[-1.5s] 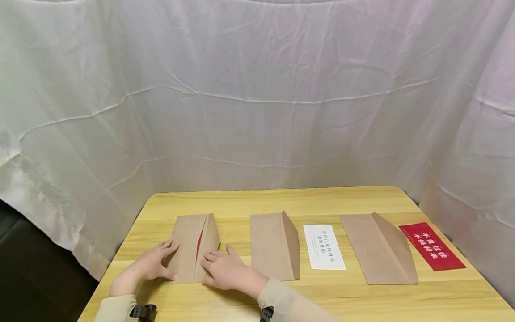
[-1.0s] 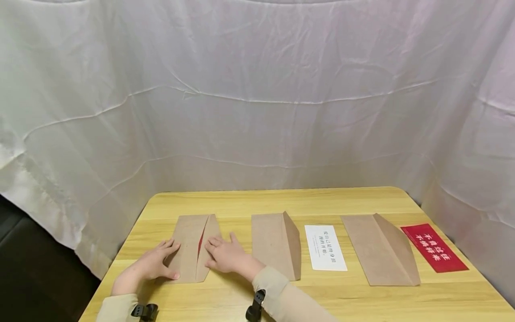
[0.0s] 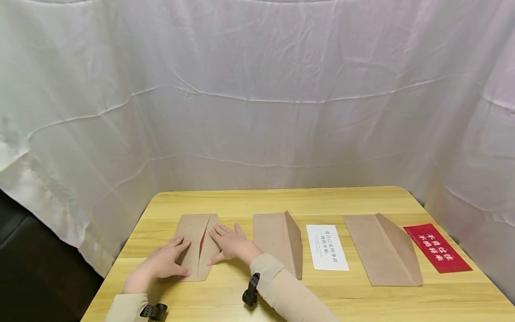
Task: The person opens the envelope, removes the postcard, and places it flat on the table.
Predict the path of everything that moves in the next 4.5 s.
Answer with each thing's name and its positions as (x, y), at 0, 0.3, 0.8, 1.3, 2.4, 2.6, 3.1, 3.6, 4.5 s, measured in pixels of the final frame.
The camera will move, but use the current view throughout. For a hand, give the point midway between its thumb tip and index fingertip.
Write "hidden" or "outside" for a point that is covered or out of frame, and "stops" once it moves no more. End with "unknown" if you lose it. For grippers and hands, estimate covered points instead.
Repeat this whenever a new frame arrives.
left hand: (193, 256) (203, 254) (208, 255) (206, 255) (205, 251) stops

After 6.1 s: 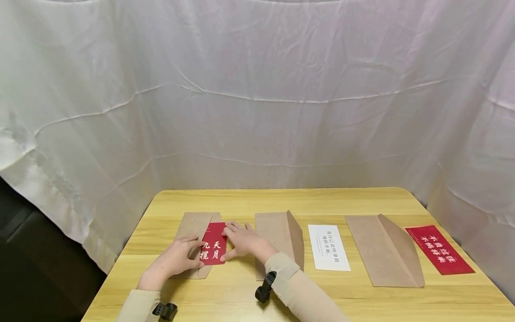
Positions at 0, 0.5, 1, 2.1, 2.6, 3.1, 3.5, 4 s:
brown paper envelope: (195, 245) (195, 245) (194, 245) (194, 245) (192, 244) (188, 245) stops
red postcard with white characters: (212, 243) (214, 243) (214, 243) (218, 244) (223, 243) (227, 243) (229, 243) (232, 244)
left hand: (206, 253) (205, 253) (205, 254) (205, 254) (202, 255) (198, 255) stops
right hand: (223, 248) (221, 239) (218, 232) (225, 227) (231, 225) (234, 226) (235, 227) (238, 228)

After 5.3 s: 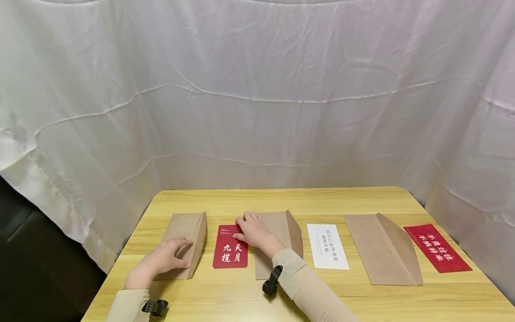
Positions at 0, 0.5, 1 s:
left hand: (193, 254) (191, 244) (193, 229)
right hand: (237, 231) (236, 227) (245, 219)

